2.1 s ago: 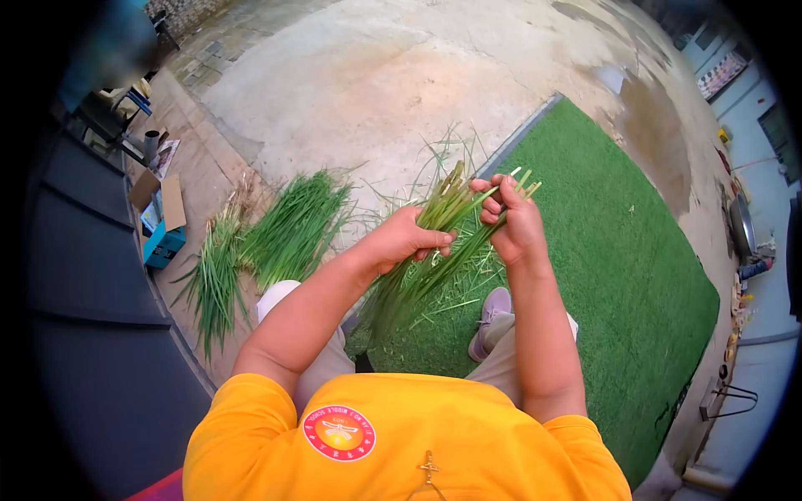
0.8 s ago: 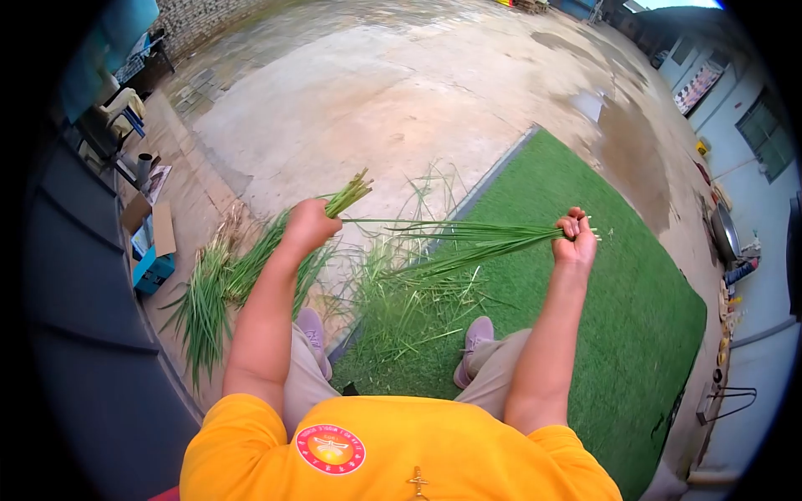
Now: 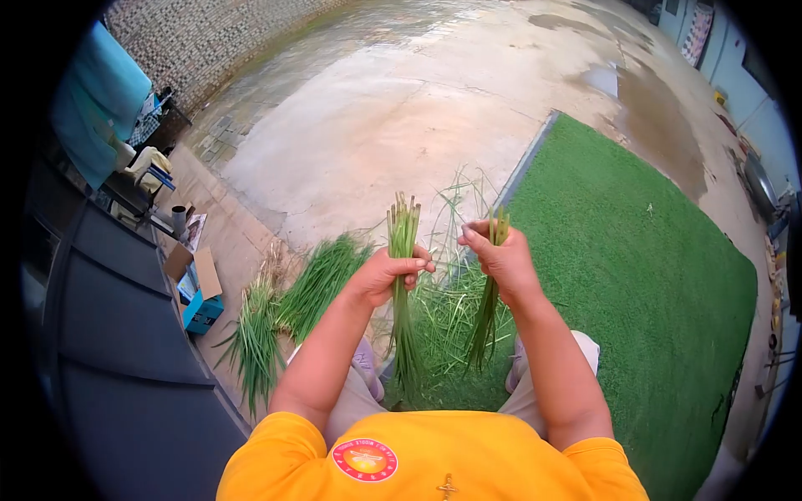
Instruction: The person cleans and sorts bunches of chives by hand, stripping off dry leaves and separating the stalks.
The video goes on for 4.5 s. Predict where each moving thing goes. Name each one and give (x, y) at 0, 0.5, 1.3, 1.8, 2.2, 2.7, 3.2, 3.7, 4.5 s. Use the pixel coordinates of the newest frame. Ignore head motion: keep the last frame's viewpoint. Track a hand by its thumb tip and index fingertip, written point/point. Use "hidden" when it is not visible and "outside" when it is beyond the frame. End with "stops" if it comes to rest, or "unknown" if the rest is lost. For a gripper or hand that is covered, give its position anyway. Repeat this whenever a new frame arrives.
bunch of chives with brownish ends: (401, 276) (409, 284) (381, 268) (410, 275) (422, 276) (407, 277) (346, 268) (403, 270) (372, 263)
bunch of peeled green chives: (490, 286) (491, 287) (507, 274) (497, 280) (491, 284) (483, 295) (511, 278) (466, 290) (468, 300)
left hand: (423, 264)/(426, 257) (427, 267)/(438, 262) (406, 258)/(408, 252) (440, 275)/(441, 270) (447, 285)/(445, 280) (432, 282)/(431, 279) (368, 240)/(369, 239) (430, 270)/(424, 273) (399, 255)/(402, 244)
right hand: (466, 232)/(467, 230) (476, 234)/(472, 239) (493, 221)/(496, 227) (468, 235)/(480, 241) (461, 242)/(472, 249) (443, 275)/(446, 268) (473, 252)/(475, 253) (439, 278)/(450, 273) (439, 268)/(441, 269)

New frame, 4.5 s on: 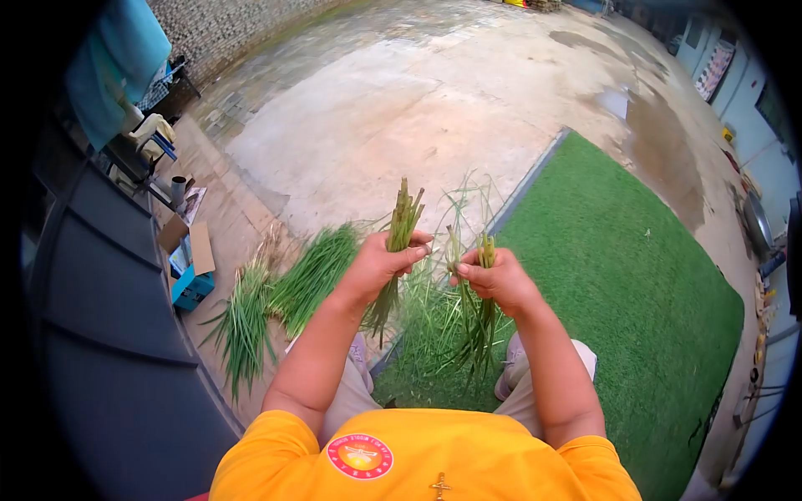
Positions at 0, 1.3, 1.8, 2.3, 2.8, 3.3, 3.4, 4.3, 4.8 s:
bunch of chives with brownish ends: (393, 254) (431, 288) (382, 282) (381, 287) (392, 307) (423, 300) (419, 300) (430, 290) (428, 283)
bunch of peeled green chives: (485, 301) (503, 289) (558, 279) (561, 268) (526, 296) (479, 304) (481, 304) (512, 297) (513, 296)
left hand: (423, 250)/(425, 239) (463, 280)/(463, 275) (416, 276)/(416, 277) (403, 279)/(409, 277) (414, 285)/(426, 267) (446, 283)/(454, 279) (436, 272)/(443, 275) (461, 292)/(464, 290) (457, 289)/(460, 287)
right hand: (460, 266)/(462, 268) (532, 217)/(523, 217) (616, 217)/(609, 209) (643, 228)/(636, 220) (537, 230)/(528, 234) (455, 259)/(459, 265) (467, 254)/(468, 261) (520, 233)/(522, 241) (502, 247)/(508, 251)

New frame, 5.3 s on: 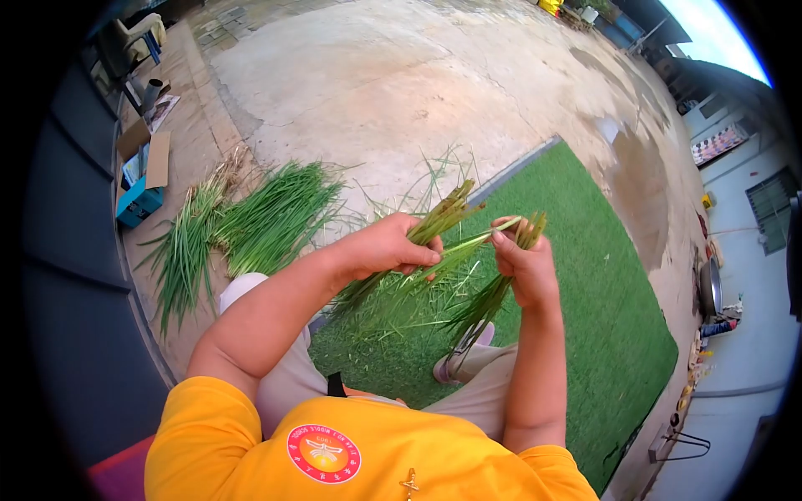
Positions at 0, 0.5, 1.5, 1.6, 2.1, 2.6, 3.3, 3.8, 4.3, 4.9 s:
bunch of chives with brownish ends: (409, 242) (402, 230) (399, 245) (394, 240) (349, 195) (420, 248) (394, 260) (388, 243) (374, 228) (419, 255)
bunch of peeled green chives: (501, 282) (499, 286) (474, 283) (470, 278) (506, 282) (471, 280) (529, 275) (545, 270) (551, 269) (487, 272)
left hand: (440, 261)/(438, 258) (414, 254)/(419, 246) (428, 266)/(427, 266) (425, 257)/(421, 258) (386, 179)/(388, 163) (457, 255)/(455, 245) (421, 277)/(422, 277) (404, 253)/(412, 253) (403, 207)/(413, 197) (450, 241)/(456, 244)
right hand: (495, 234)/(495, 231) (488, 239)/(488, 234) (443, 273)/(451, 266) (447, 273)/(455, 269) (488, 237)/(485, 238) (470, 225)/(466, 227) (596, 228)/(583, 222) (612, 240)/(602, 235) (586, 223)/(575, 223) (494, 213)/(496, 216)

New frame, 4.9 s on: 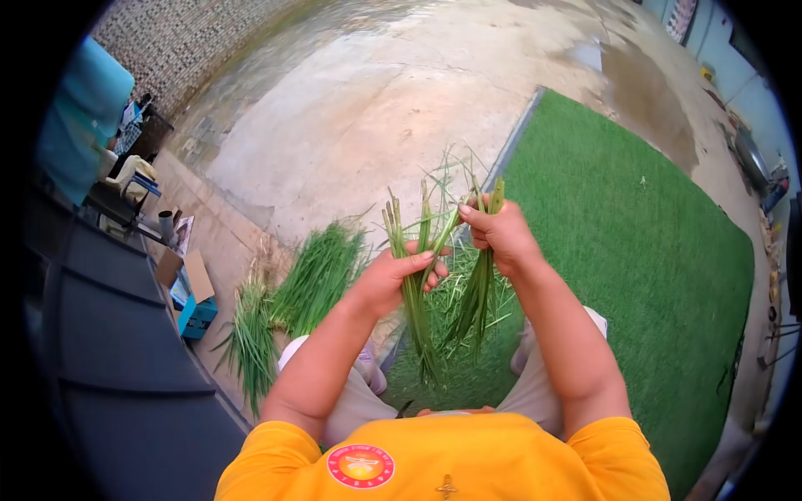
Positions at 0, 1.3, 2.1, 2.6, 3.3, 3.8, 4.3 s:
bunch of chives with brownish ends: (410, 278) (386, 275) (375, 266) (382, 266) (366, 266) (357, 265) (389, 269)
bunch of peeled green chives: (482, 266) (503, 253) (480, 264) (474, 268) (502, 256) (531, 242) (472, 269)
left hand: (431, 253)/(443, 252) (410, 253)/(413, 253) (403, 250)/(403, 245) (409, 250)/(407, 243) (392, 253)/(395, 251) (372, 234)/(376, 234) (410, 246)/(410, 247)
right hand: (463, 208)/(468, 209) (499, 186)/(499, 195) (468, 209)/(469, 214) (444, 222)/(448, 231) (468, 240)/(474, 240) (519, 182)/(518, 180) (461, 207)/(464, 211)

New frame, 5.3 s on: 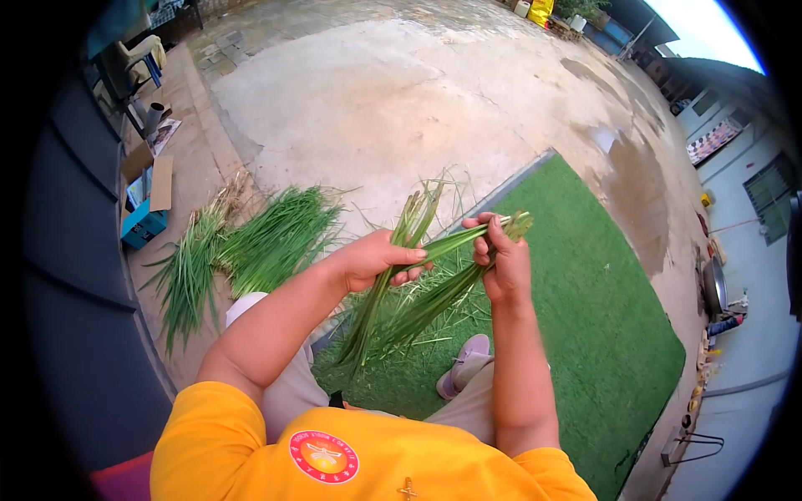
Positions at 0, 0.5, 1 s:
bunch of chives with brownish ends: (388, 268) (351, 244) (307, 221)
bunch of peeled green chives: (457, 283) (522, 279) (528, 279)
left hand: (425, 255)/(426, 262) (382, 242)/(384, 242) (335, 195)/(337, 197)
right hand: (490, 218)/(478, 219) (593, 239)/(584, 233) (623, 259)/(617, 252)

